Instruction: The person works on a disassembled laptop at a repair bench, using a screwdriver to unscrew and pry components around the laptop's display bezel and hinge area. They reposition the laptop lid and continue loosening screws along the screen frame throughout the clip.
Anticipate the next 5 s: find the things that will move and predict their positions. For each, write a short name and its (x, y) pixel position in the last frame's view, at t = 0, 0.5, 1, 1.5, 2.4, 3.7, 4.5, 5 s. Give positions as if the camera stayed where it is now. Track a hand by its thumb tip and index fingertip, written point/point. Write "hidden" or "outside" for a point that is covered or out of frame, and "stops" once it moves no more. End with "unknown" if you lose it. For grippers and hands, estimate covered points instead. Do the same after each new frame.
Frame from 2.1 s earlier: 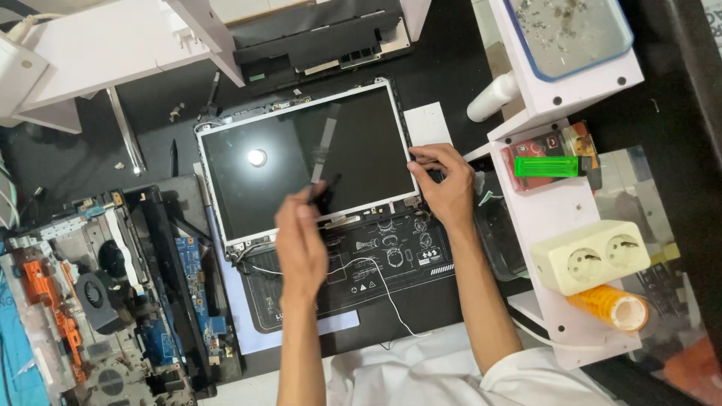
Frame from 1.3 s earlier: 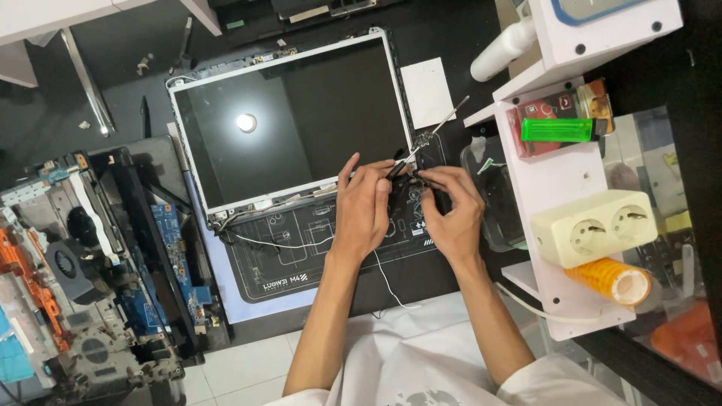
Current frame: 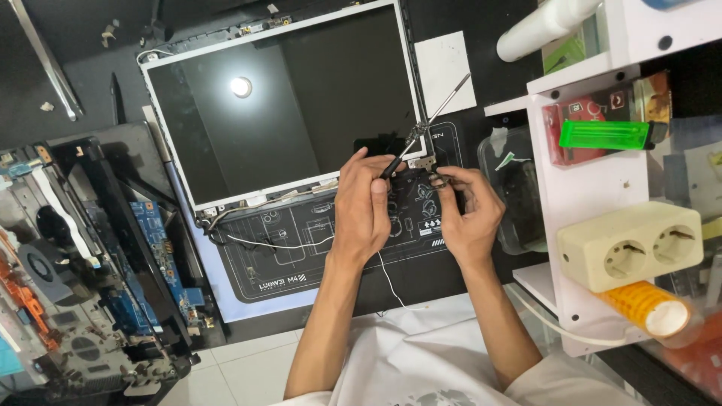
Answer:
black-handled screwdriver: (421, 131) (422, 151) (429, 149) (427, 153) (458, 138) (457, 127) (419, 121) (410, 124)
left hand: (382, 174)/(393, 171) (406, 192)/(392, 190) (407, 186)/(393, 187) (402, 180)/(392, 182) (412, 185)/(409, 176) (417, 168)/(409, 169) (405, 176)/(390, 182) (403, 170)/(393, 176)
right hand: (440, 180)/(442, 169) (448, 179)/(452, 165) (448, 177)/(461, 157) (442, 178)/(456, 156) (448, 177)/(476, 139) (451, 177)/(488, 141) (442, 186)/(461, 155) (450, 186)/(432, 173)

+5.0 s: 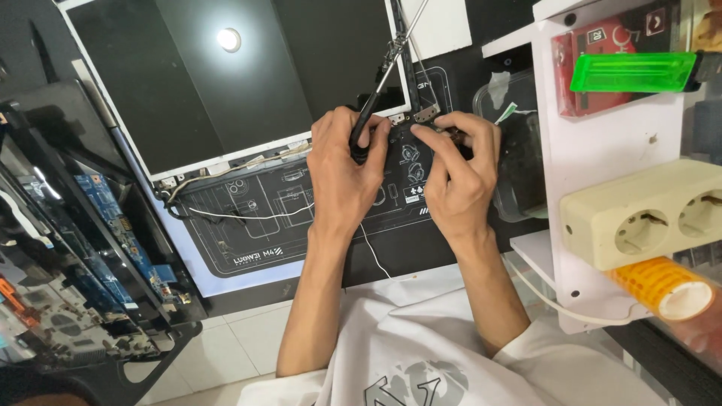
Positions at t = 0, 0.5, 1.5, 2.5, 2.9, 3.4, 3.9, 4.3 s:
black-handled screwdriver: (390, 65) (395, 65) (391, 64) (419, 84) (420, 76) (415, 74) (416, 60) (420, 72)
left hand: (384, 124)/(372, 132) (387, 128)/(367, 143) (377, 133)/(363, 143) (375, 150)/(372, 146) (378, 149)/(372, 137) (385, 137)/(376, 136) (390, 126)/(380, 131) (389, 131)/(381, 126)
right hand: (440, 142)/(418, 128) (434, 154)/(413, 127) (435, 181)/(404, 125) (435, 148)/(419, 126) (436, 144)/(436, 115) (431, 141)/(428, 122) (427, 137)/(446, 109) (428, 134)/(448, 106)

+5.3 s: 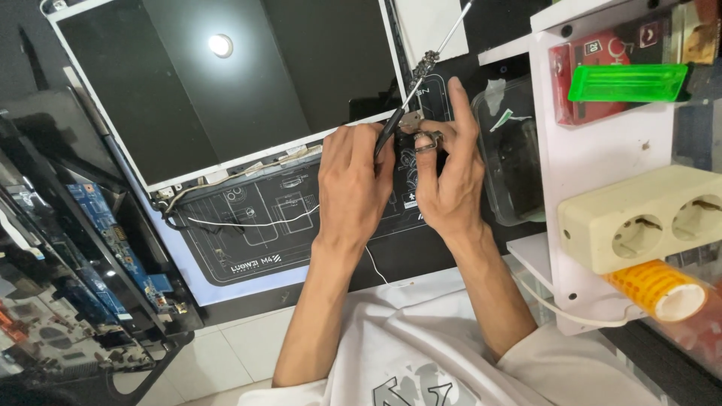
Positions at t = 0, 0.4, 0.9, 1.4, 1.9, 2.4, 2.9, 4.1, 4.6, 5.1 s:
black-handled screwdriver: (419, 81) (439, 84) (430, 74) (435, 79) (439, 86) (432, 99) (433, 101) (382, 97) (386, 101) (362, 89)
left hand: (388, 145)/(383, 144) (389, 149)/(393, 131) (392, 132)/(390, 130) (389, 137)/(378, 139) (387, 141)/(375, 143) (385, 153)/(379, 146) (389, 160)/(391, 153) (390, 156)/(378, 167) (389, 162)/(376, 170) (372, 147)/(361, 153)
right hand: (422, 135)/(457, 92) (427, 136)/(458, 81) (425, 134)/(461, 83) (432, 136)/(484, 90) (428, 137)/(481, 89) (430, 134)/(472, 84) (425, 135)/(469, 82) (431, 133)/(439, 119) (432, 130)/(441, 118) (440, 131)/(443, 108)

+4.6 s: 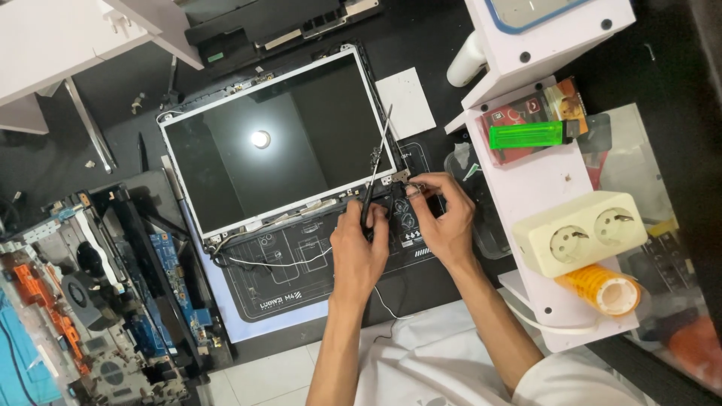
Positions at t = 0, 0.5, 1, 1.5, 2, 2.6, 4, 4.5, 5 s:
black-handled screwdriver: (375, 169) (358, 163) (383, 172) (369, 163) (382, 178) (402, 178) (378, 164) (384, 163) (387, 161)
left hand: (380, 211)/(371, 217) (368, 201)/(360, 206) (383, 220)/(383, 205) (370, 205)/(375, 204) (375, 209)/(384, 198) (384, 215)/(393, 198) (367, 203)/(382, 187) stops
right hand: (410, 188)/(415, 179) (414, 187)/(415, 172) (416, 186)/(420, 161) (419, 188)/(423, 163) (415, 190)/(420, 165) (419, 189)/(428, 163) (401, 204)/(403, 190) (397, 204)/(398, 190) (397, 202)/(395, 187)

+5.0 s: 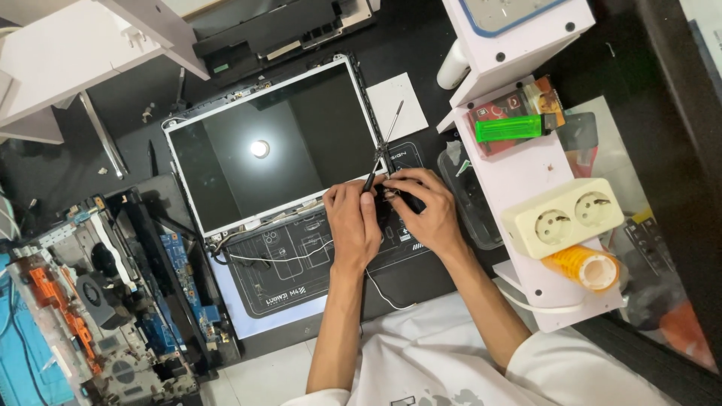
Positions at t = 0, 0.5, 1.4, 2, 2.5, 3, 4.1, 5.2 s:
black-handled screwdriver: (380, 156) (385, 153) (382, 155) (385, 156) (382, 156) (382, 153) (380, 153) (393, 149)
left hand: (365, 192)/(375, 181) (370, 189)/(379, 176) (369, 192)/(376, 178) (370, 191)/(379, 176) (369, 190)/(375, 177) (368, 189)/(375, 177) (367, 189)/(373, 177) (375, 180)/(381, 163)

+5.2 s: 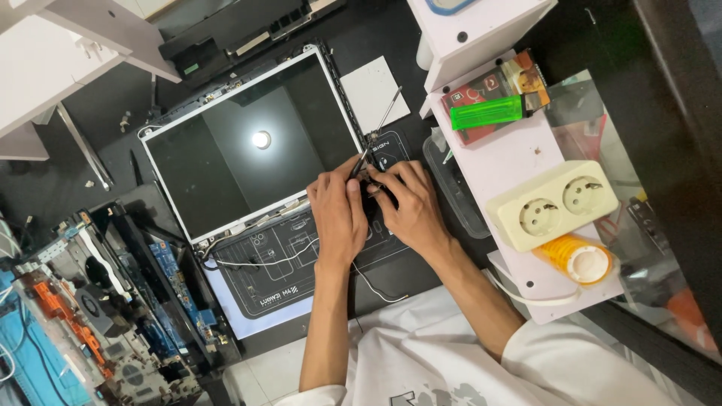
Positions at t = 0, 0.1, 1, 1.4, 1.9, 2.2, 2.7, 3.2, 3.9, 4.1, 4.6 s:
black-handled screwdriver: (370, 143) (377, 132) (351, 123) (353, 121) (350, 122) (351, 124) stops
left hand: (353, 178)/(359, 159) (355, 171)/(361, 152) (339, 165)/(353, 158) (340, 164)/(353, 161) (340, 167)/(355, 154) stops

